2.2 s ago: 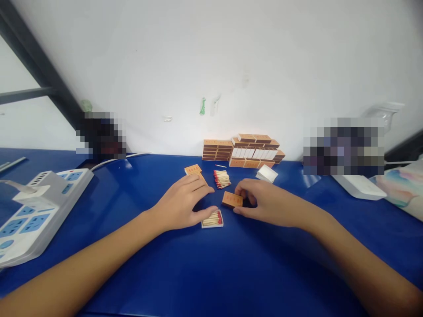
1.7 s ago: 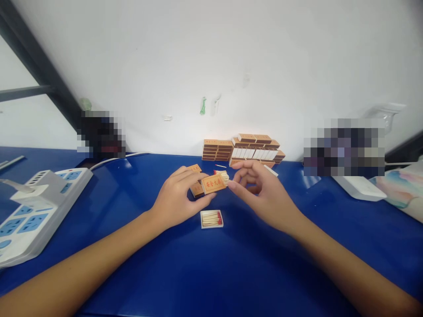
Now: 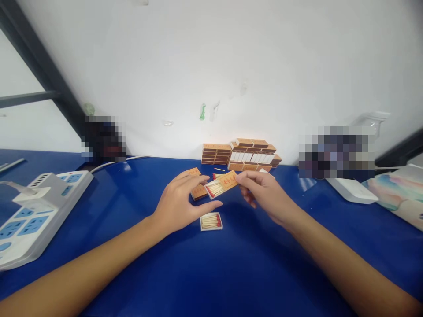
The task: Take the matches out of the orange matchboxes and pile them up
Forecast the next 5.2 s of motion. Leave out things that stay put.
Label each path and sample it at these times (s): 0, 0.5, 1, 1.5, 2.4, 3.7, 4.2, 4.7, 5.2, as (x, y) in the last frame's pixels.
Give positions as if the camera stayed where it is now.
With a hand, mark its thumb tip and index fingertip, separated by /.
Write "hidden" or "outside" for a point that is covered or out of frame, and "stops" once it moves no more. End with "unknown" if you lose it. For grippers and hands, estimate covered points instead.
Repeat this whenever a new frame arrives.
white matchbox tray: (211, 222) (211, 222) (211, 222) (211, 222) (211, 224) (232, 178) (225, 181) (228, 176) (232, 177)
white matchbox tray: (215, 188) (209, 185) (211, 188) (214, 193) (205, 181) (215, 217) stops
orange matchbox sleeve: (227, 181) (253, 161) (279, 156) stops
bunch of red-tipped matches: (211, 222) (211, 222) (211, 222) (211, 222) (211, 224) (232, 178) (225, 181) (228, 176) (232, 177)
bunch of red-tipped matches: (215, 188) (209, 185) (211, 188) (214, 193) (205, 181) (215, 217) stops
left hand: (219, 201)/(212, 179) (212, 192)/(209, 180) (213, 196)/(212, 182) (217, 202)/(215, 187) (207, 188)/(204, 173) (221, 223)/(219, 207) (224, 190)/(223, 170) (231, 185)/(230, 178) (244, 187)/(231, 175)
right hand: (234, 175)/(243, 189) (259, 157)/(267, 169) (282, 154)/(285, 159) (273, 158)/(280, 159) (221, 242)/(220, 221) (237, 186)/(238, 180) (232, 188)/(230, 177) (236, 183)/(234, 172) (238, 174)/(235, 178)

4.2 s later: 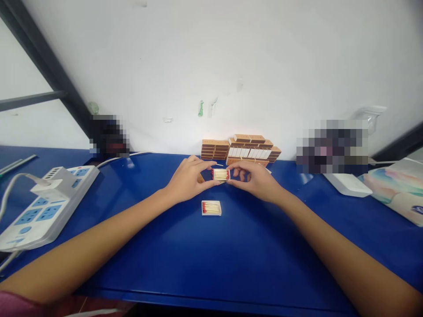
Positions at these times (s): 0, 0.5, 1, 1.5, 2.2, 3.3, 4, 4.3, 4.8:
white matchbox tray: (221, 175) (224, 170) (227, 171) (236, 186) (239, 183) (225, 179) stops
bunch of red-tipped matches: (221, 175) (224, 170) (227, 171) (236, 185) (238, 180) (225, 180) (223, 184) stops
left hand: (219, 184)/(219, 165) (227, 179)/(226, 172) (238, 180)/(226, 170) (235, 198)/(239, 175) (236, 189)/(238, 173) (229, 189)/(229, 170) stops
right hand: (228, 182)/(226, 172) (231, 176)/(229, 167) (232, 168)/(231, 172) (229, 174)/(230, 186) (230, 171)/(231, 181) (228, 173)/(228, 179) (227, 178)/(226, 178) (230, 177)/(228, 176) (230, 176)/(228, 174)

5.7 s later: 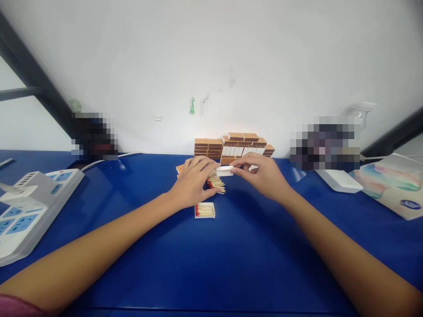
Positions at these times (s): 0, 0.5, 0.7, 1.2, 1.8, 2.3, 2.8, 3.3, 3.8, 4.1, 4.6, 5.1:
white matchbox tray: (225, 170) (242, 178) (240, 177) (241, 177) stops
white matchbox tray: (205, 210) (205, 210) (205, 210) (205, 210) (211, 194) (214, 187) (217, 180) (216, 177) (216, 176) (216, 176) (237, 165) (249, 165)
bunch of red-tipped matches: (205, 210) (205, 210) (205, 210) (205, 210) (211, 195) (214, 187) (217, 181) (215, 185) stops
left hand: (219, 188)/(222, 167) (219, 189)/(221, 174) (220, 190)/(222, 175) (218, 179)/(219, 167) (212, 205)/(199, 197) (214, 198)/(208, 189) (218, 201)/(223, 161) (217, 195)/(224, 162) stops
right hand: (230, 169)/(230, 167) (248, 170)/(252, 176) (237, 178)/(246, 177) (224, 191)/(229, 188) (216, 206)/(219, 195) (218, 182)/(221, 190) (221, 174)/(224, 180) (222, 177)/(223, 179) (224, 178)/(221, 175) (224, 178)/(221, 175) (240, 165)/(246, 169) (257, 164)/(261, 170)

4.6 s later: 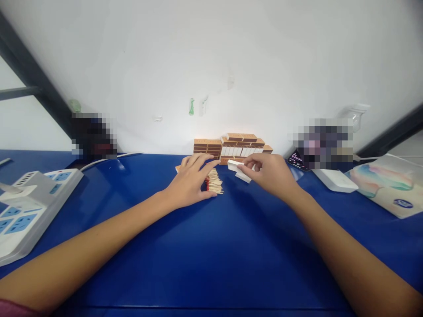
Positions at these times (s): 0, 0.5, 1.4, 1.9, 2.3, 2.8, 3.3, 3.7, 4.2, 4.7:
white matchbox tray: (243, 177) (243, 177) (243, 177) (240, 174) (248, 175) (278, 185) hidden hidden hidden hidden
white matchbox tray: (236, 166) (247, 165) (248, 173) (247, 173) (253, 174) (281, 182) hidden hidden hidden hidden
white matchbox tray: (254, 169) (254, 169) hidden hidden hidden (296, 194) (298, 195) stops
left hand: (216, 193)/(221, 163) (215, 193)/(221, 163) (216, 193)/(222, 163) (216, 193)/(223, 164) (216, 193)/(223, 164) (215, 193)/(222, 165) (215, 193)/(222, 165) (200, 181)/(200, 160) (193, 192)/(189, 178) (194, 195)/(186, 171)
right hand: (239, 165)/(244, 169) (255, 164)/(259, 170) (239, 176)/(245, 171) (236, 175)/(247, 167) (245, 175)/(252, 171) (268, 186)/(281, 184) unknown

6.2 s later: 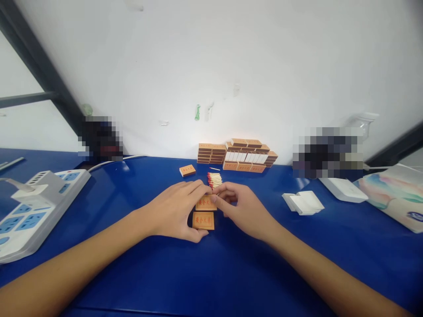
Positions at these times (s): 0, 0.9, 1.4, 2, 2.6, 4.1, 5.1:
orange matchbox sleeve: (206, 203) (207, 187) (220, 185) (282, 148) (275, 152) stops
white matchbox tray: hidden (195, 191) (206, 189) (206, 187) (208, 190) (220, 193) (230, 180)
bunch of red-tipped matches: hidden (195, 191) (207, 189) (207, 187) (208, 190) (219, 198) (220, 195)
left hand: (204, 230)/(211, 200) (209, 195)/(208, 183) (210, 196)/(207, 184) (208, 195)/(205, 183) (208, 199)/(208, 183) (221, 206)/(225, 175) (221, 206)/(222, 177)
right hand: (209, 197)/(212, 197) (218, 181)/(218, 188) (225, 178)/(231, 188) (288, 146)/(290, 151) (254, 159)/(255, 165) (225, 194)/(225, 194) (236, 181)/(238, 182)

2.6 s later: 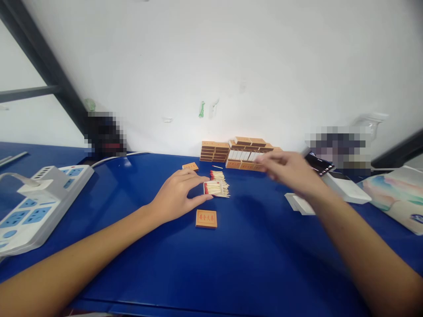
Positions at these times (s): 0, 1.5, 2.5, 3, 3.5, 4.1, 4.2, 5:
white matchbox tray: (212, 188) (224, 191) (234, 178) (244, 185) stops
bunch of red-tipped matches: (212, 188) (223, 196) (223, 193) (223, 193) hidden hidden hidden hidden
left hand: (212, 196)/(212, 181) (224, 204)/(228, 173) (224, 204)/(225, 175) (220, 196)/(220, 190) (219, 198)/(219, 191) (225, 189)/(226, 190) (227, 191)/(228, 190) (221, 199)/(218, 197)
right hand: (259, 157)/(259, 163) (229, 192)/(228, 192) (240, 179)/(242, 180) (229, 203)/(231, 206) (222, 209)/(227, 213) (227, 185)/(231, 190) (226, 185)/(229, 191) (229, 200)/(233, 204)

